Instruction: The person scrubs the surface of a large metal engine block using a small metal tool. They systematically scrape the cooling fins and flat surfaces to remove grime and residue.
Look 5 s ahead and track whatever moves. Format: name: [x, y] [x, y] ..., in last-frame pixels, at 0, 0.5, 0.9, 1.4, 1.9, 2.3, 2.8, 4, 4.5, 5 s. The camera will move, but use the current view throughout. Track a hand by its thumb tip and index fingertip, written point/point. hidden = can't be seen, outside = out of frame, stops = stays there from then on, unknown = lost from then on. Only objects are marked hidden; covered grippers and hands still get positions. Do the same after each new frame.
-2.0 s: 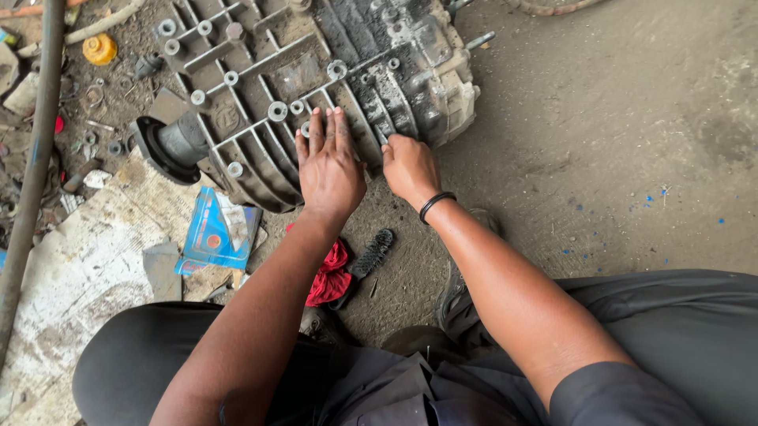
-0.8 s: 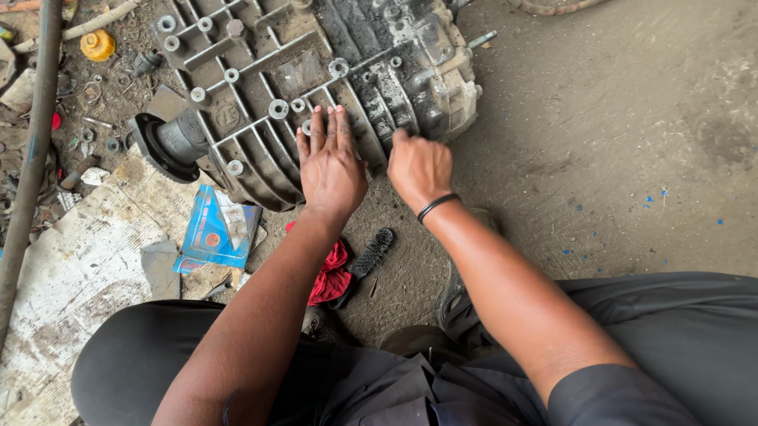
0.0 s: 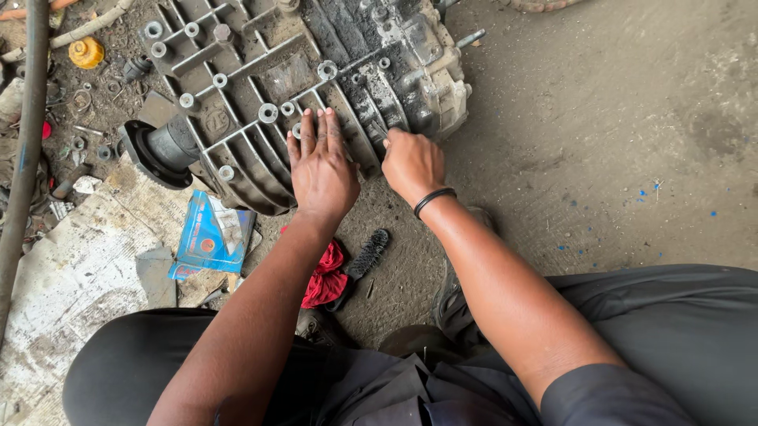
left hand: [352, 164]/[325, 107] [353, 165]/[325, 109] [352, 165]/[319, 108] [360, 147]/[322, 108] [345, 134]/[329, 109] [358, 152]/[325, 106] stops
right hand: [389, 139]/[392, 153] [375, 146]/[380, 162] [371, 140]/[374, 158] [376, 153]/[384, 164] [404, 151]/[405, 161] [390, 146]/[390, 154] [376, 143]/[379, 157] [395, 126]/[388, 135] [379, 137]/[375, 142] [391, 128]/[385, 135]

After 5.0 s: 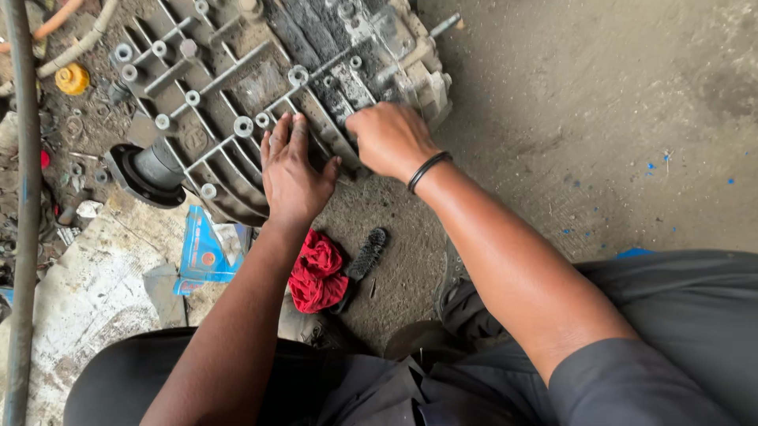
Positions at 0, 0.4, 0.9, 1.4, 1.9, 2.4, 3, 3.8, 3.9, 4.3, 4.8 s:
small flat metal scraper blade: hidden hidden hidden hidden hidden hidden hidden [356, 148] [358, 164] [368, 141] [368, 151]
right hand: [368, 136]/[363, 144] [365, 133]/[359, 136] [373, 131]/[360, 136] [366, 131]/[358, 135] [370, 131]/[361, 139] [376, 132]/[372, 141] [372, 125]/[372, 133] [359, 151]/[362, 162] [359, 155]/[361, 168] [373, 148]/[381, 145] [375, 157]/[377, 162]

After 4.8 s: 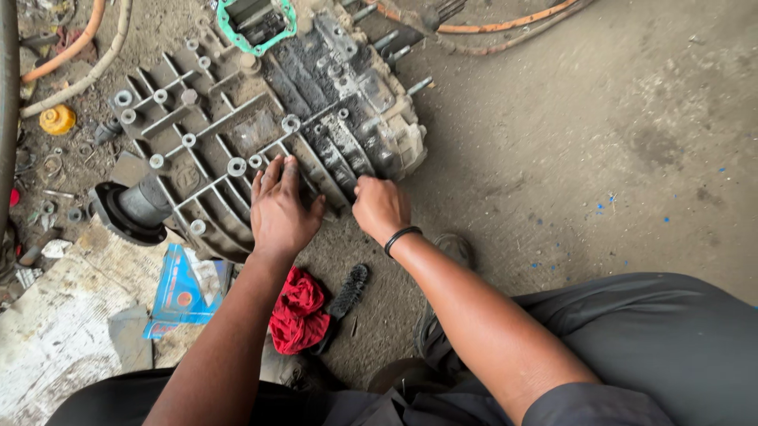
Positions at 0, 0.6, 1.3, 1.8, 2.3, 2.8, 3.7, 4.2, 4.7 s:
right hand: [358, 190]/[360, 195] [361, 182]/[365, 187] [353, 188]/[360, 206] [353, 185]/[358, 200] [352, 189]/[356, 204] [353, 184]/[358, 199] [356, 200]/[356, 219] [360, 185]/[360, 206] [360, 186]/[367, 204]

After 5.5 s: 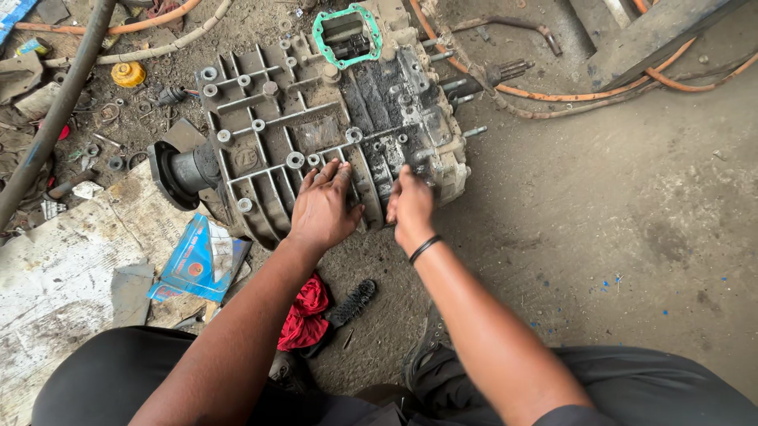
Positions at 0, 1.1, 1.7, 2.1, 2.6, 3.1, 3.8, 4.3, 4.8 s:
left hand: [358, 209]/[343, 163] [378, 208]/[380, 175] [378, 219]/[387, 181] [375, 224]/[389, 182] [373, 230]/[388, 183] [371, 233]/[387, 184] [370, 232]/[386, 184] [371, 222]/[373, 176] [381, 234]/[388, 191]
right hand: [407, 168]/[397, 190] [395, 196]/[395, 214] [393, 193]/[390, 213] [395, 193]/[390, 212] [396, 196]/[402, 211] [391, 198]/[391, 211] [392, 195]/[388, 214] [391, 206]/[397, 218] [393, 199]/[389, 206]

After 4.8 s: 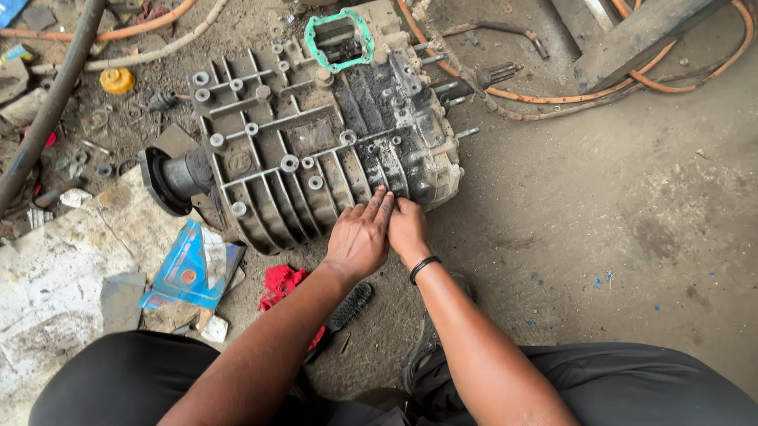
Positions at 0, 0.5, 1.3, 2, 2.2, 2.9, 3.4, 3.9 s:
left hand: [380, 235]/[386, 192] [376, 236]/[384, 189] [351, 196]/[326, 153] stops
right hand: [391, 201]/[388, 208] [389, 199]/[390, 207] [397, 192]/[396, 199] [398, 190]/[398, 199] [384, 197]/[382, 203] [377, 184]/[379, 197] [384, 186]/[381, 196] [397, 186]/[397, 195]

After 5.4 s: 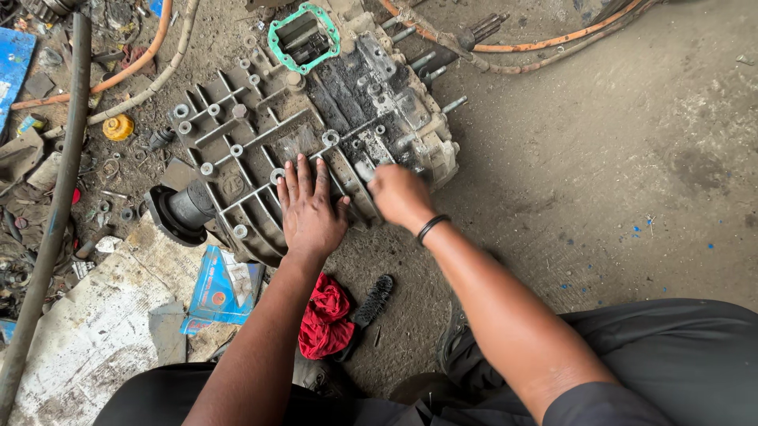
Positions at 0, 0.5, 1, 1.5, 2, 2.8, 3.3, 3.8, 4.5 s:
small flat metal scraper blade: [365, 173] [366, 173] [363, 167] [364, 168] [367, 168] [373, 167] [372, 178] [389, 198] [389, 217]
left hand: [347, 196]/[316, 158] [345, 197]/[315, 157] [343, 199]/[313, 159] [343, 198]/[314, 158] [343, 197]/[315, 158] [343, 198]/[315, 158] [343, 197]/[315, 157] [345, 196]/[315, 156] [362, 203]/[315, 156]
right hand: [371, 179]/[377, 192] [380, 180]/[382, 187] [388, 179]/[386, 181] [383, 177]/[386, 182] [358, 172]/[361, 183] [392, 170]/[386, 171] [387, 183]/[387, 179] [408, 197]/[405, 194] [395, 228]/[393, 238]

